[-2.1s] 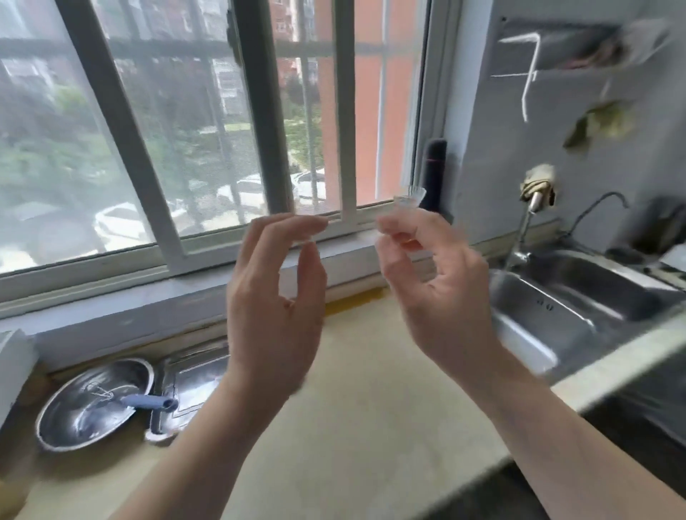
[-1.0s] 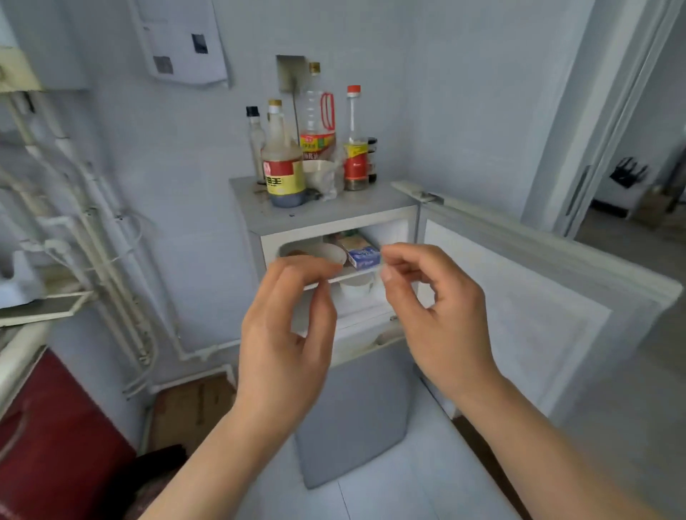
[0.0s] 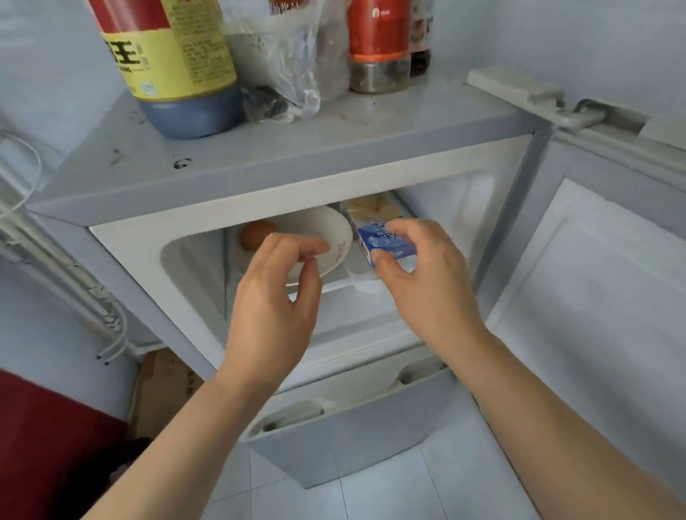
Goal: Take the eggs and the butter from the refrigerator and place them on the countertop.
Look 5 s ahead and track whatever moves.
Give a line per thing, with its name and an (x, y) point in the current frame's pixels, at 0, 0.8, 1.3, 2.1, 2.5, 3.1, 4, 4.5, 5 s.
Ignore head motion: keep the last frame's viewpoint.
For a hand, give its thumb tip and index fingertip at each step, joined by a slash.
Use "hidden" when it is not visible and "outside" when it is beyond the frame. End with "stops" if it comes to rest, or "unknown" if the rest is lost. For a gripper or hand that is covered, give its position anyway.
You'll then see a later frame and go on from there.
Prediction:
blue and yellow butter box: (381, 227) (370, 217) (365, 238) hidden hidden hidden hidden hidden hidden
left hand: (311, 262)/(326, 251) (282, 244)/(275, 221) (301, 272)/(309, 254) unknown
right hand: (375, 250)/(382, 223) (357, 236)/(385, 203) (354, 265)/(381, 226) unknown

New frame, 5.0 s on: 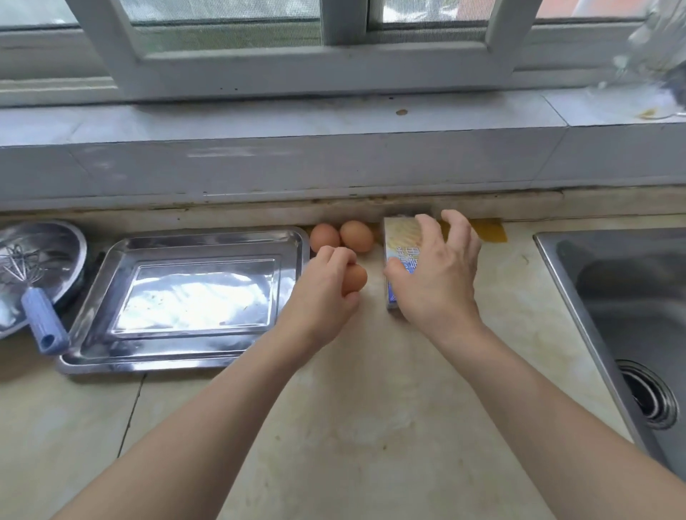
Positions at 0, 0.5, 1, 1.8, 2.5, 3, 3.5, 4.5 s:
brown egg: (349, 279) (358, 270) (360, 277) (370, 272) (366, 267) (356, 266) (354, 271) hidden
left hand: (352, 291)/(354, 263) (362, 284)/(357, 252) (359, 293)/(345, 245) (365, 292)/(359, 261) (373, 293)/(359, 252) (376, 296)/(357, 243) (351, 253)/(341, 217) unknown
right hand: (396, 254)/(419, 213) (380, 261)/(378, 236) (378, 272)/(379, 245) (394, 277)/(396, 245) (393, 277)/(396, 243) (396, 276)/(397, 240) (389, 235)/(388, 209) unknown

